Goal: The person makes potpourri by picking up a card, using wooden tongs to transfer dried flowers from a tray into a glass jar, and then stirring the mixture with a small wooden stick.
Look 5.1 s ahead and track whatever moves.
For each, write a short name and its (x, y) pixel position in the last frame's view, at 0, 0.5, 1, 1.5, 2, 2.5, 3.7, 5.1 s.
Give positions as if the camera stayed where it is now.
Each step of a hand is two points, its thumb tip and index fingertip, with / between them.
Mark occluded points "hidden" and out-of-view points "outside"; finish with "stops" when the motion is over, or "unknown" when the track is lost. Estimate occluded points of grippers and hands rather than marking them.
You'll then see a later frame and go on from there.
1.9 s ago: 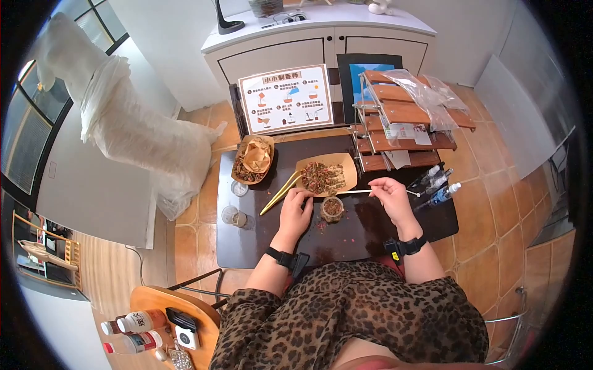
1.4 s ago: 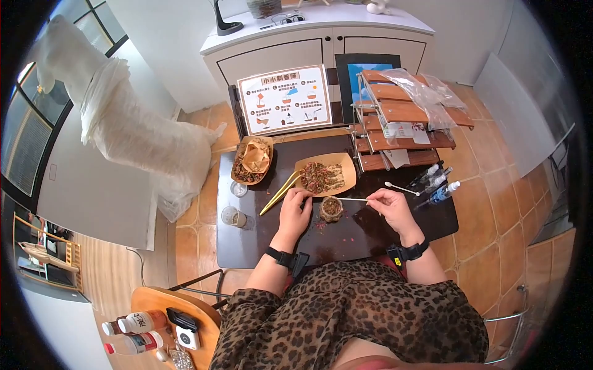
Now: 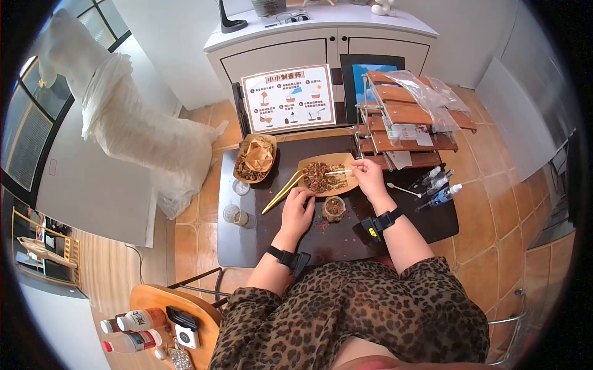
long thin pale spoon: (339, 172) (345, 172) (353, 192) (355, 199) (354, 202) (355, 170) (352, 183) (354, 178)
right hand: (352, 168)/(351, 165) (361, 170)/(359, 167) (372, 187)/(370, 184) (373, 202)/(372, 201) (374, 200)/(372, 198) (369, 170)/(369, 168) (371, 184)/(369, 179) (370, 175)/(369, 171)

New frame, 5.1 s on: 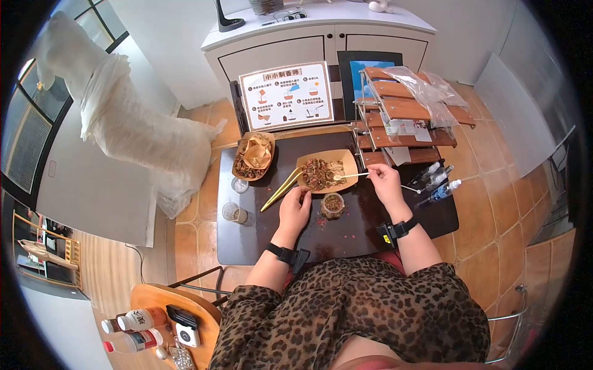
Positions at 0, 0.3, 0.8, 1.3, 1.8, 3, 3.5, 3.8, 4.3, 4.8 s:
long thin pale spoon: (353, 175) (338, 178) (342, 175) (350, 182) (353, 196) (348, 169) (340, 171) (345, 169) (352, 188) (354, 198)
right hand: (369, 171)/(368, 167) (352, 174)/(350, 170) (357, 172)/(354, 169) (368, 178)/(364, 174) (372, 197)/(371, 193) (362, 164)/(362, 160) (355, 166)/(353, 162) (361, 165)/(359, 162) (369, 181)/(367, 178) (374, 198)/(373, 195)

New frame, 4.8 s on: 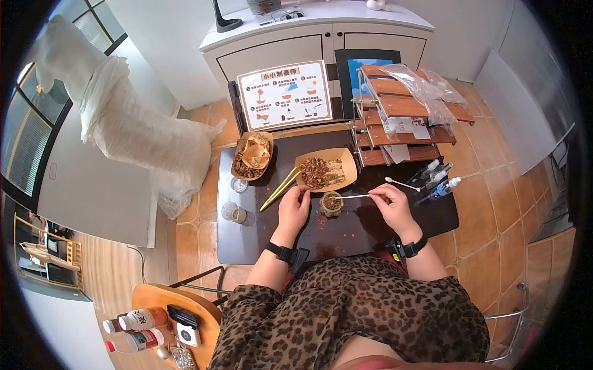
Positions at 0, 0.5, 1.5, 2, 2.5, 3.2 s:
long thin pale spoon: (352, 196) (361, 173) (345, 170) (352, 192) (356, 190) (341, 169)
right hand: (372, 196)/(371, 194) (377, 171)/(376, 165) (362, 166)/(360, 163) (369, 189)/(367, 184) (375, 190)/(373, 186) (354, 165)/(354, 161)

